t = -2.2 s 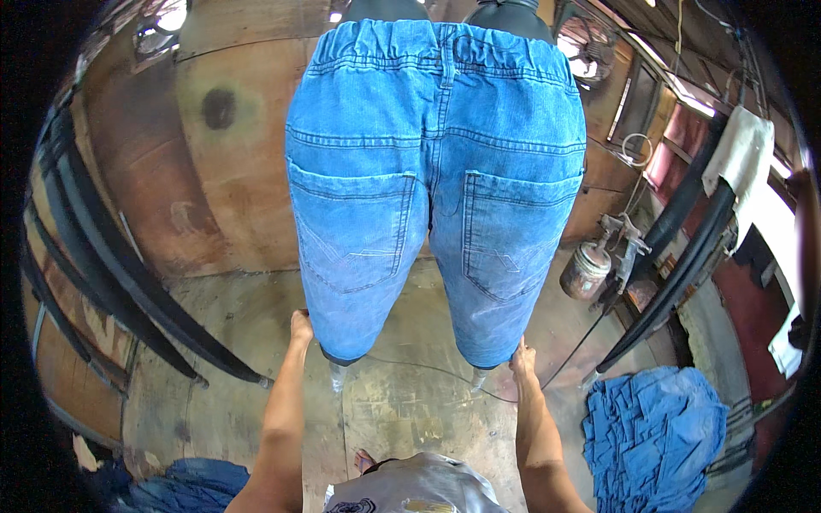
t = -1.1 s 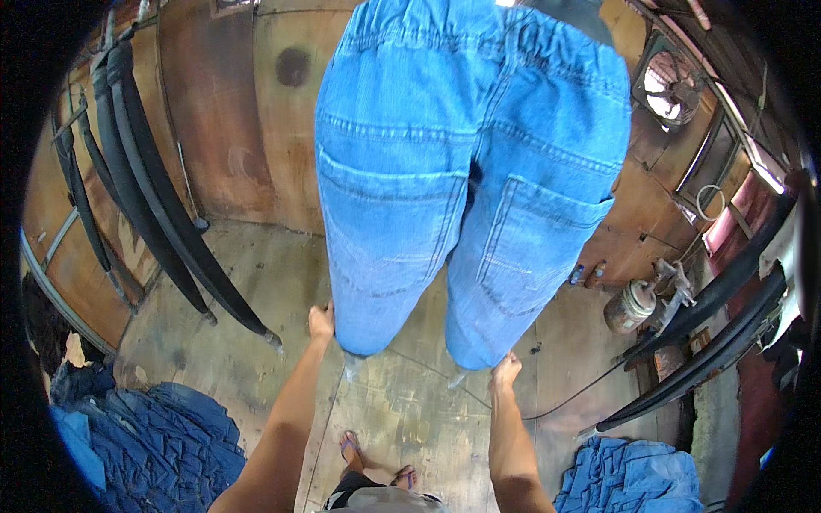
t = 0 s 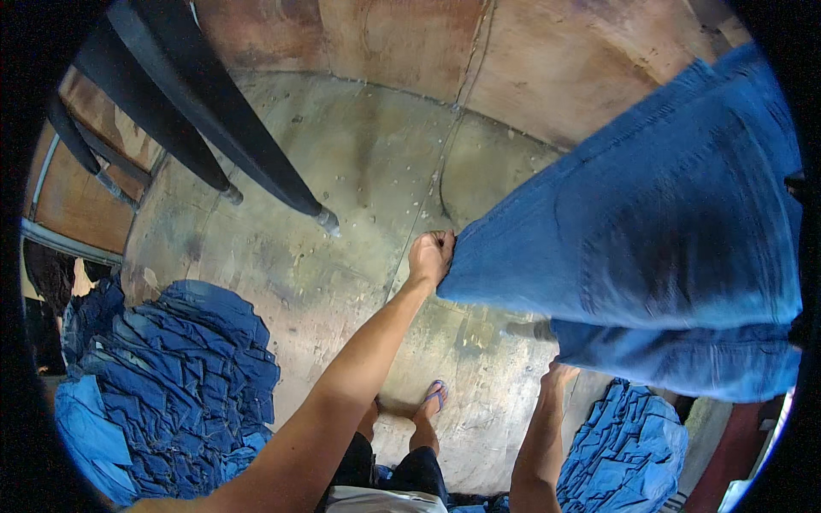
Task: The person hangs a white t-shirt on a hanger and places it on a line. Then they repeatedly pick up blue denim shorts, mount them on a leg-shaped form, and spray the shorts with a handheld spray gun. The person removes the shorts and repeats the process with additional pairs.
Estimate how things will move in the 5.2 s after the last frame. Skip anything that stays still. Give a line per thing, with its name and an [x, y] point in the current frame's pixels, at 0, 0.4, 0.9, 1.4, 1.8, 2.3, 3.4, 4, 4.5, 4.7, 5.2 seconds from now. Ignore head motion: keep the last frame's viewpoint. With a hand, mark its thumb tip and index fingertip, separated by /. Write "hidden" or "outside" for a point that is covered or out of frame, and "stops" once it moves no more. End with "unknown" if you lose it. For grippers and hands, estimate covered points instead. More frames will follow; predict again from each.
faded blue denim shorts: [648, 244] [542, 346] [362, 403] [378, 433] outside [630, 475] stops
bright blue denim shorts: hidden hidden hidden outside outside outside outside outside [500, 497] [454, 465] [451, 434]
left hand: [456, 227]/[452, 242] [389, 331]/[385, 337] [290, 399]/[285, 417] [327, 412]/[323, 403] outside [450, 433]/[450, 421] [452, 443]/[447, 434] outside [503, 478]/[500, 473] [428, 456]/[405, 446] [408, 443]/[400, 441]
right hand: [576, 350]/[571, 353] [464, 377]/[458, 380] [410, 402]/[412, 411] [437, 456]/[424, 460] unknown

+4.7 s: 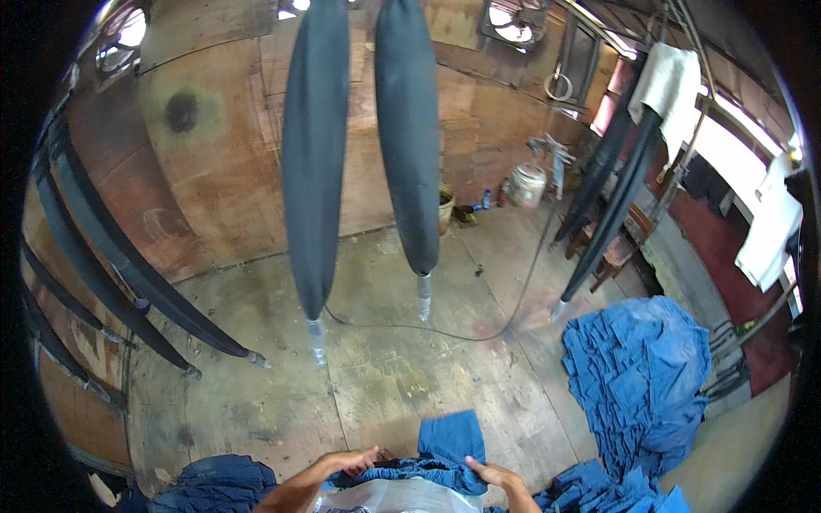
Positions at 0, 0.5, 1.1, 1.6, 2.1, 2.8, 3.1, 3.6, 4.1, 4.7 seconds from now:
bright blue denim shorts: [430, 462] [417, 446] [417, 391] [378, 386] [363, 348] [369, 167] [362, 157] [349, 151] [358, 118] [363, 100]
left hand: [382, 451]/[376, 464] [379, 462]/[375, 465] [365, 415]/[363, 418] [339, 399]/[342, 410] [297, 333]/[297, 340] [283, 79]/[277, 91] [303, 73]/[294, 56] [302, 66]/[292, 82] [271, 2]/[271, 35] [290, 7]/[282, 41]
right hand: [468, 458]/[475, 472] [469, 419]/[473, 413] [431, 385]/[431, 383] [396, 340]/[396, 335] [411, 296]/[410, 300] [437, 58]/[433, 67] [425, 83]/[432, 73] [420, 87]/[427, 98] [457, 1]/[447, 30] outside/[435, 9]

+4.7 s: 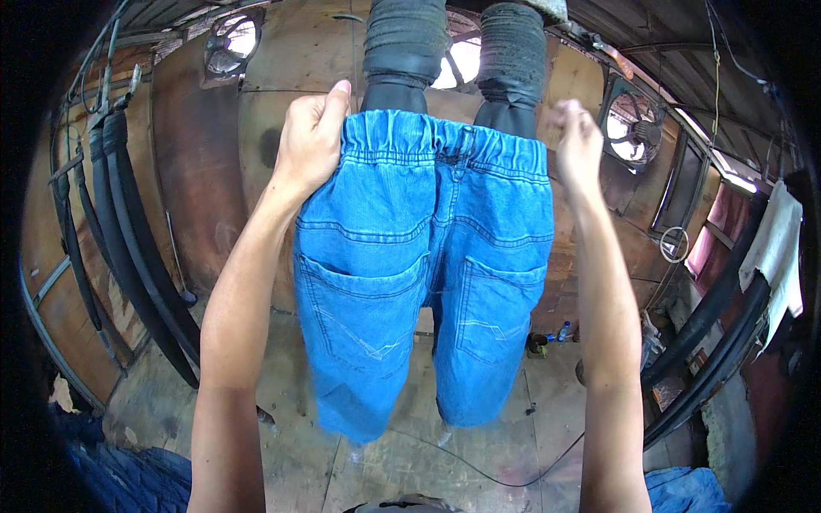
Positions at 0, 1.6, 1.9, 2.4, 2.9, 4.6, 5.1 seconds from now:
bright blue denim shorts: [430, 263] [467, 305] [436, 313] [409, 292] [415, 279] [434, 284] [487, 298]
black inflatable leg form: [439, 224] hidden [459, 268] [424, 267] [423, 254] [451, 236] [498, 249]
right hand: [577, 100]/[559, 121] [609, 84]/[595, 86] [403, 171]/[422, 155] [450, 162]/[469, 157] [463, 166]/[481, 166] [622, 64]/[628, 46] unknown

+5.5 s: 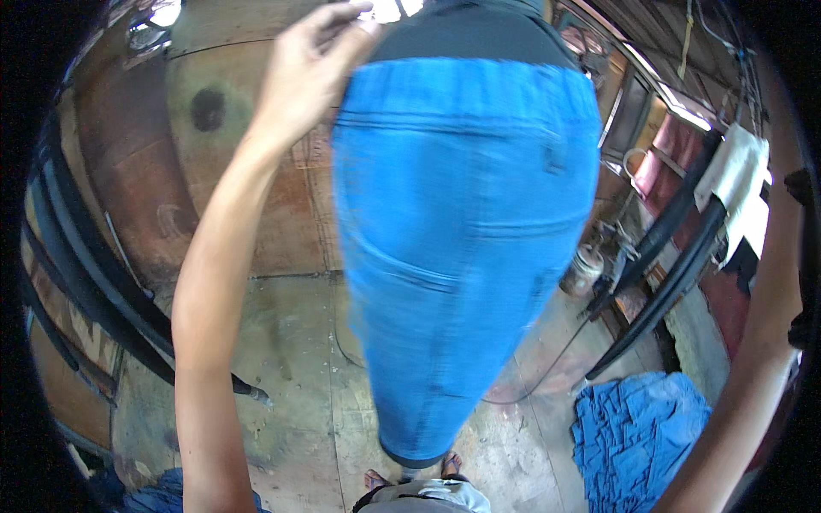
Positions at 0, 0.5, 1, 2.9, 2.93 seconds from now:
bright blue denim shorts: [455, 237] [436, 226] [445, 225] [432, 231] [429, 231]
black inflatable leg form: [462, 199] [454, 207] [437, 199] [423, 199] [420, 198]
metal spray gun with canister: [595, 263] [595, 263] [592, 269] [594, 378] [606, 374]
left hand: [371, 43]/[362, 17] [351, 100]/[325, 17] [327, 74]/[308, 24] [276, 54]/[286, 37] [273, 54]/[284, 38]

